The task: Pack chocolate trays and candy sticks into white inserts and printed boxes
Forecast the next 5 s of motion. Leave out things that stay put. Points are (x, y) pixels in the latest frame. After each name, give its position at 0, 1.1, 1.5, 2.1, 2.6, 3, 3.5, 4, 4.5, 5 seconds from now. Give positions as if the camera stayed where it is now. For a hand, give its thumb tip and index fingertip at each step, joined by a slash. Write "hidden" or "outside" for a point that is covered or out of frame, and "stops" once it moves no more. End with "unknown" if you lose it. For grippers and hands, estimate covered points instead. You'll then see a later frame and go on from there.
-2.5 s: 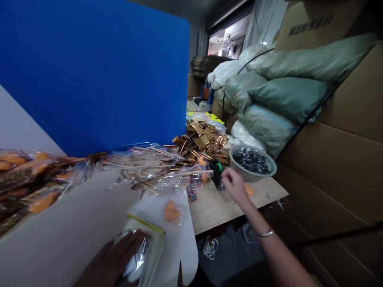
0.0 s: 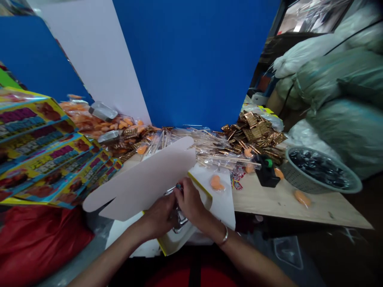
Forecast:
open yellow box with white lid: (174, 211) (174, 211) (174, 211) (174, 211) (174, 211) (174, 211) (174, 211) (174, 211) (174, 209) (168, 202)
silver foil tray: (178, 209) (177, 191) (177, 191) (179, 199) (181, 208) (180, 206) (181, 209) (179, 205) (178, 214) (176, 219)
small red and silver packet: hidden hidden hidden (226, 142) (183, 210) (183, 210) (183, 210) hidden hidden hidden
gold foil sachet: hidden hidden hidden hidden hidden (247, 138) (240, 144) (191, 206) (182, 216) (182, 213)
clear packet of sticks: hidden hidden hidden hidden hidden hidden hidden (229, 166) (259, 179) (188, 193)
right hand: (177, 189)/(177, 187) (221, 145)/(222, 142) unknown

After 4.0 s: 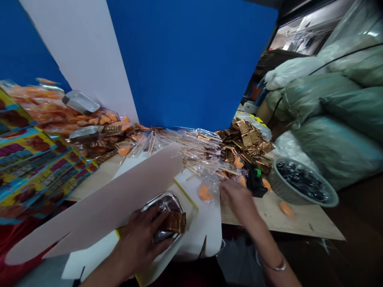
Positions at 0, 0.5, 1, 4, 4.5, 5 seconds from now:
open yellow box with white lid: (156, 223) (145, 232) (138, 228) (156, 177) stops
silver foil tray: (162, 218) (159, 230) (157, 236) hidden (160, 215) (160, 215)
gold foil sachet: (174, 222) (163, 237) (163, 233) hidden hidden (163, 222)
clear packet of sticks: (218, 177) (248, 192) (171, 206) hidden (150, 217) hidden
wrapped orange piece: hidden hidden hidden hidden (116, 121) (141, 223)
left hand: (167, 237)/(169, 212) (159, 228)/(168, 211) (153, 224)/(146, 217) (128, 140)/(124, 139) (120, 127)/(116, 125) (134, 217)/(136, 215)
right hand: (217, 192)/(215, 195) (252, 201)/(251, 200) (190, 201)/(183, 206) unknown

